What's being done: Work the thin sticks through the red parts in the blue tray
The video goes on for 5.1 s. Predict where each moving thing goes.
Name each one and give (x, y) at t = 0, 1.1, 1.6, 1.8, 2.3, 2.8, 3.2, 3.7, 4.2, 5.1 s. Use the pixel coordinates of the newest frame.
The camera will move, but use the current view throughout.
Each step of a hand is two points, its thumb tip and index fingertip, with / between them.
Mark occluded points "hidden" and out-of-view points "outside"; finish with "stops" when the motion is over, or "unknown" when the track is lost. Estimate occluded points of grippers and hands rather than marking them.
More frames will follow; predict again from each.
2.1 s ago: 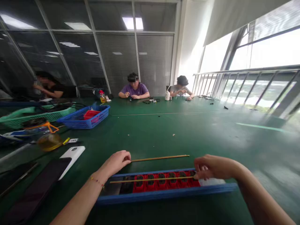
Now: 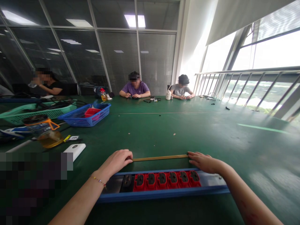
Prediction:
thin yellow stick: (160, 157) (158, 151) (156, 165) (160, 171) (159, 175) (158, 175) (158, 174) (157, 165) (155, 153) (159, 156)
thin yellow stick: (160, 157) (158, 152) (156, 167) (160, 172) (159, 176) (158, 177) (158, 176) (156, 177) (156, 177) (157, 161)
thin yellow stick: (161, 159) (158, 152) (156, 169) (160, 173) (159, 178) stops
left hand: (126, 156)/(125, 158) (125, 149)/(125, 155) (120, 167)/(123, 168) (120, 166)/(115, 174) (119, 173)/(113, 175) (118, 177)/(114, 177) (118, 172)/(113, 175) (117, 156)/(118, 157) (122, 146)/(122, 149) (124, 149)/(125, 153)
right hand: (183, 157)/(179, 152) (178, 155)/(172, 146) (193, 163)/(195, 169) (194, 169)/(195, 174) (189, 171)/(188, 169) (190, 172)/(189, 168) (187, 170)/(186, 168) (187, 171)/(187, 168) (194, 175)/(193, 173) (192, 149)/(188, 154)

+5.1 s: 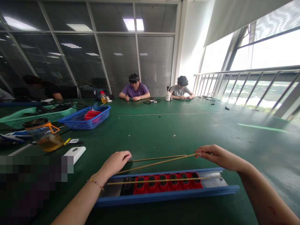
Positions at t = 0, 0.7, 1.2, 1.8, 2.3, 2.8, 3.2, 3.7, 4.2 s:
thin yellow stick: (158, 158) (158, 158) (158, 158) (158, 158) (158, 158) (158, 159) (157, 162) (160, 162) (159, 178)
thin yellow stick: (157, 163) (159, 160) (160, 159) (160, 159) (160, 159) (158, 159) (157, 163) (160, 162) (159, 179)
thin yellow stick: (158, 181) (158, 181) (157, 180) (163, 160) (159, 161) (158, 160) (157, 163) (160, 163) (159, 181)
left hand: (124, 151)/(125, 155) (125, 157)/(125, 159) (124, 157)/(125, 159) (126, 155)/(125, 158) (126, 158)/(125, 159) (125, 158)/(126, 159) (121, 159)/(123, 160) (128, 160)/(128, 159) (118, 177)/(115, 181)
right hand: (191, 150)/(188, 155) (180, 153)/(176, 152) (190, 172)/(191, 170) (190, 151)/(191, 156) (180, 156)/(176, 154) (181, 155)/(175, 154) (182, 157)/(177, 156) (187, 165)/(184, 160) (189, 175)/(190, 171)

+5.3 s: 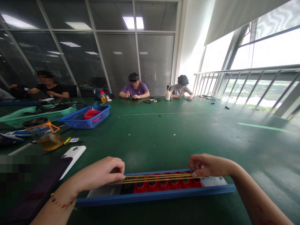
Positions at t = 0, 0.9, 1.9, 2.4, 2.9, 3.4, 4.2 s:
thin yellow stick: (158, 176) (152, 150) (159, 158) stops
thin yellow stick: (158, 178) (157, 178) (159, 166) (160, 161) stops
thin yellow stick: (158, 180) (158, 180) (158, 180) (158, 180) (158, 180) (158, 180) (160, 162)
left hand: (118, 171)/(113, 174) (114, 145)/(115, 145) (122, 156)/(121, 159) (126, 158)/(122, 159) (125, 157)/(122, 159) (124, 157)/(122, 159) (125, 155)/(122, 159)
right hand: (189, 172)/(186, 166) (192, 174)/(194, 172) unknown

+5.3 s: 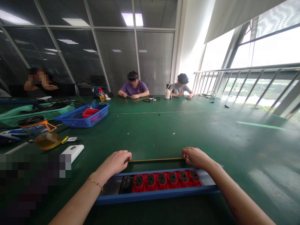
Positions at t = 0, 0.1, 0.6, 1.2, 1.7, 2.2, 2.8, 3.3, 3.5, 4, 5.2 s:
thin yellow stick: (157, 159) (157, 160) (159, 153) (159, 171) (159, 174) (158, 175) (157, 167) (150, 152) (153, 154) (158, 156) (158, 156)
thin yellow stick: (157, 160) (157, 161) (159, 155) (159, 172) (159, 176) (158, 177) (156, 177) (156, 177) (156, 177) (157, 177) (159, 158)
thin yellow stick: (157, 160) (157, 161) (159, 157) (159, 174) (159, 178) (158, 179) stops
left hand: (119, 157)/(122, 159) (119, 157)/(122, 159) (126, 154)/(128, 150) (117, 174)/(116, 177) (117, 176)/(116, 175) (117, 173)/(114, 178) (116, 159)/(119, 160) (110, 143)/(111, 143) (115, 148)/(116, 149) (122, 156)/(122, 159) (124, 157)/(122, 159)
right hand: (181, 154)/(177, 154) (182, 155)/(178, 154) (181, 154)/(179, 154) (190, 164)/(190, 168) (190, 173)/(189, 168) (189, 174)/(187, 167) (190, 174)/(187, 167) (192, 173)/(192, 173) (191, 170)/(194, 175) (192, 167)/(193, 169) (182, 151)/(180, 152)

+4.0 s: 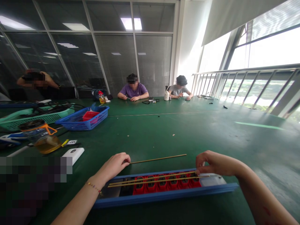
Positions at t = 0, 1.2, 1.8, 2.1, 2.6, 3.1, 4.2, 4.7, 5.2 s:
thin yellow stick: (157, 178) (159, 160) (160, 159) (160, 159) (160, 159) (160, 159) (160, 159) (156, 160) (156, 160)
thin yellow stick: (157, 181) (157, 181) (157, 181) (154, 174) (161, 160) (160, 160) (160, 160) (156, 162) (156, 161)
left hand: (122, 159)/(123, 161) (124, 159)/(123, 161) (123, 159)/(123, 160) (123, 158)/(124, 160) (124, 158)/(124, 160) (123, 159)/(123, 160) (122, 159)/(123, 159) (118, 160)/(122, 161) (123, 154)/(127, 154)
right hand: (191, 167)/(193, 170) (182, 152)/(180, 154) (189, 172)/(191, 170) (186, 159)/(188, 164) (185, 154)/(186, 158) (183, 153)/(177, 150) (182, 158)/(179, 151) (176, 157)/(172, 153) (174, 160)/(176, 160)

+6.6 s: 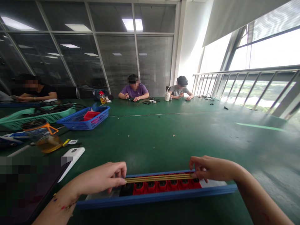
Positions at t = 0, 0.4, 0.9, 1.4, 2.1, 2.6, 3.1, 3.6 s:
thin yellow stick: (159, 176) (158, 177) (158, 173) (152, 142) (157, 156) (158, 159) stops
thin yellow stick: (159, 178) (158, 179) (157, 179) (157, 179) (155, 175) (166, 155) (159, 161) (161, 161)
left hand: (118, 176)/(117, 176) (118, 176)/(113, 180) (118, 167)/(117, 173) (106, 144)/(108, 139) (122, 156)/(122, 160) (123, 157)/(123, 160) (126, 160)/(123, 160) (122, 158)/(123, 160)
right hand: (189, 171)/(186, 168) (189, 172)/(184, 167) (188, 171)/(184, 167) (193, 174)/(192, 172) (191, 162)/(191, 166) (198, 147)/(196, 153) (181, 155)/(179, 155) (187, 153)/(184, 153)

